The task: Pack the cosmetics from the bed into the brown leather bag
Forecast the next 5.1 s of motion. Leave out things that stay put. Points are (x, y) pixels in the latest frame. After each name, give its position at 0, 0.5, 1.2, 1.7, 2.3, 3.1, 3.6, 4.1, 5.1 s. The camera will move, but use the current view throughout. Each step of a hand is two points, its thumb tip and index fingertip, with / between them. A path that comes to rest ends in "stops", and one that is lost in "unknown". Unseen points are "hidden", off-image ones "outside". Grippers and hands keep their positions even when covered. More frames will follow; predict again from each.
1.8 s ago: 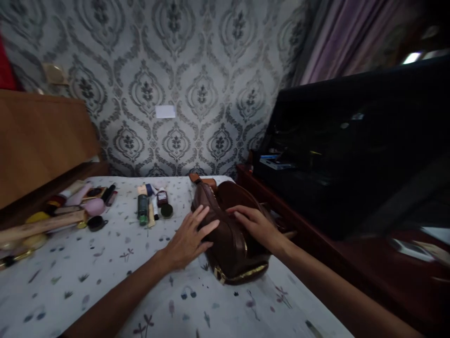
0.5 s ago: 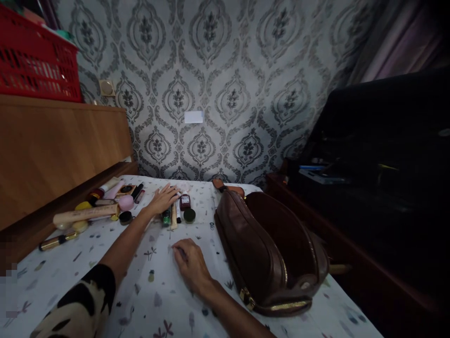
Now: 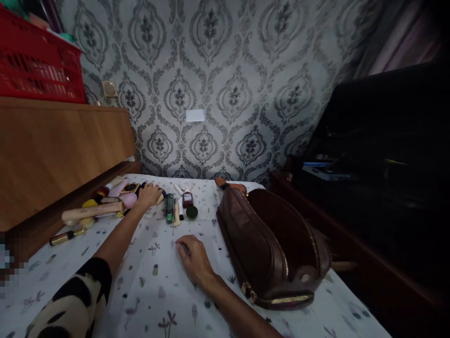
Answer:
cream jar with blue lid: (160, 195) (160, 204) (157, 229) (166, 244) (188, 247) (188, 247) (192, 247) (189, 244) (183, 233)
left hand: (163, 191)/(159, 189) (164, 196)/(161, 198) (155, 214)/(154, 223) (171, 252)/(172, 229) (191, 259)/(190, 229) (193, 254)/(186, 247) (191, 262)/(194, 236) (191, 247)/(189, 241) (181, 234)/(179, 224)
right hand: (179, 246)/(173, 247) (179, 246)/(173, 247) (180, 241)/(176, 246) (182, 237)/(177, 237) (195, 231)/(188, 236) (197, 234)/(192, 246) (202, 229)/(197, 240) (197, 230)/(193, 238) (191, 233)/(191, 221)

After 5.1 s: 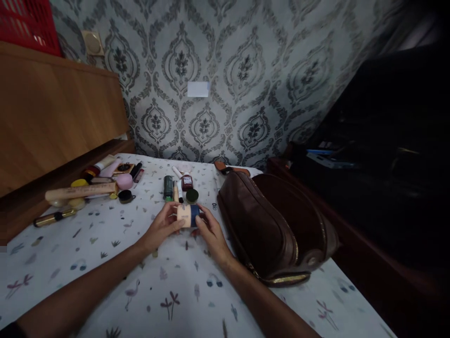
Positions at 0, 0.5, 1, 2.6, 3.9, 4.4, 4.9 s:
cream jar with blue lid: (188, 216) (190, 222) (188, 227) hidden hidden hidden hidden
brown leather bag: (274, 225) (274, 225) (274, 225) (286, 239) (273, 233) (280, 229) (280, 229)
left hand: (185, 218)/(181, 207) (190, 234)/(188, 211) (188, 236)/(188, 215) (261, 240)/(280, 223) (225, 227)/(233, 207) (168, 193)/(166, 184) (170, 195)/(167, 185)
right hand: (196, 216)/(194, 204) (198, 214)/(195, 217) (195, 219)/(193, 217) (259, 215)/(257, 208) (268, 185)/(259, 181) unknown

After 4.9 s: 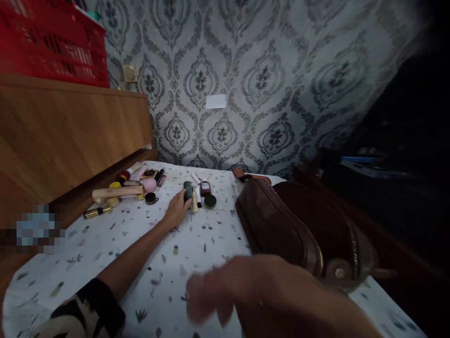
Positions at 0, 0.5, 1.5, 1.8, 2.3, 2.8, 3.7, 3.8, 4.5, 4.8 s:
dark red bottle with white cap: (205, 188) (205, 188) (205, 188) (205, 188) (205, 188) (205, 188) (211, 185) (215, 187) (227, 200) (225, 201)
left hand: (189, 199)/(187, 190) (191, 201)/(189, 190) (197, 206)/(196, 197) (197, 206)/(195, 195) (198, 208)/(199, 196) (197, 208)/(199, 198) (213, 190)/(209, 183) (214, 191)/(213, 184) (224, 209)/(226, 199) (213, 206)/(220, 198)

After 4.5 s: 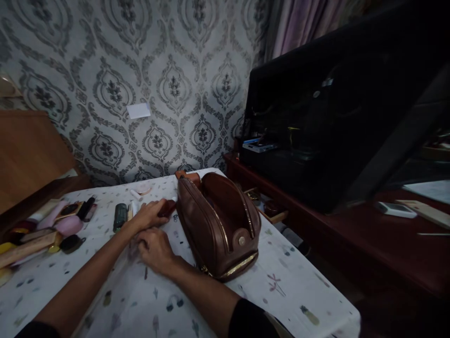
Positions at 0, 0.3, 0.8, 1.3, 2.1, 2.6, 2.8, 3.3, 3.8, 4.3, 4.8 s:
dark red bottle with white cap: (168, 207) (166, 209) (167, 208) (154, 219) (145, 246) (144, 260) (149, 280) (150, 298) (150, 336) (152, 299) (140, 277)
left hand: (165, 218)/(166, 207) (154, 219)/(161, 209) (167, 215)/(165, 207) (144, 235)/(154, 219) (138, 244)/(144, 236) (146, 270)/(148, 252) (147, 273)/(154, 258) (150, 310)/(156, 287) outside/(159, 314) (154, 311)/(156, 285) (144, 290)/(145, 262)
right hand: (140, 245)/(132, 245) (135, 252)/(128, 255) (143, 243)/(135, 245) (141, 241)/(130, 240) (160, 216)/(155, 221) (166, 221)/(160, 226) (169, 230)/(164, 235) (168, 246)/(161, 254) (166, 292)/(161, 297) (168, 262)/(163, 267) (150, 249)/(153, 243)

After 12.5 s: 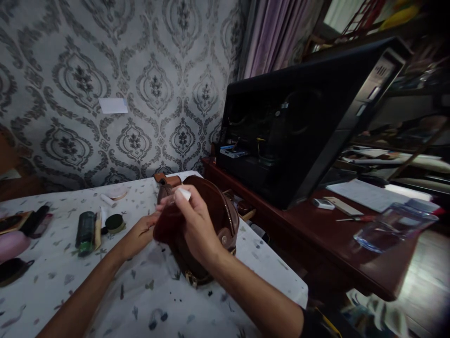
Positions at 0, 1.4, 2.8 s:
dark red bottle with white cap: (171, 219) (188, 189) (187, 191)
left hand: (169, 224)/(171, 235) (190, 210)/(186, 207) (183, 214)/(185, 206)
right hand: (176, 192)/(175, 195) (187, 185)/(191, 181) (187, 189)/(189, 186)

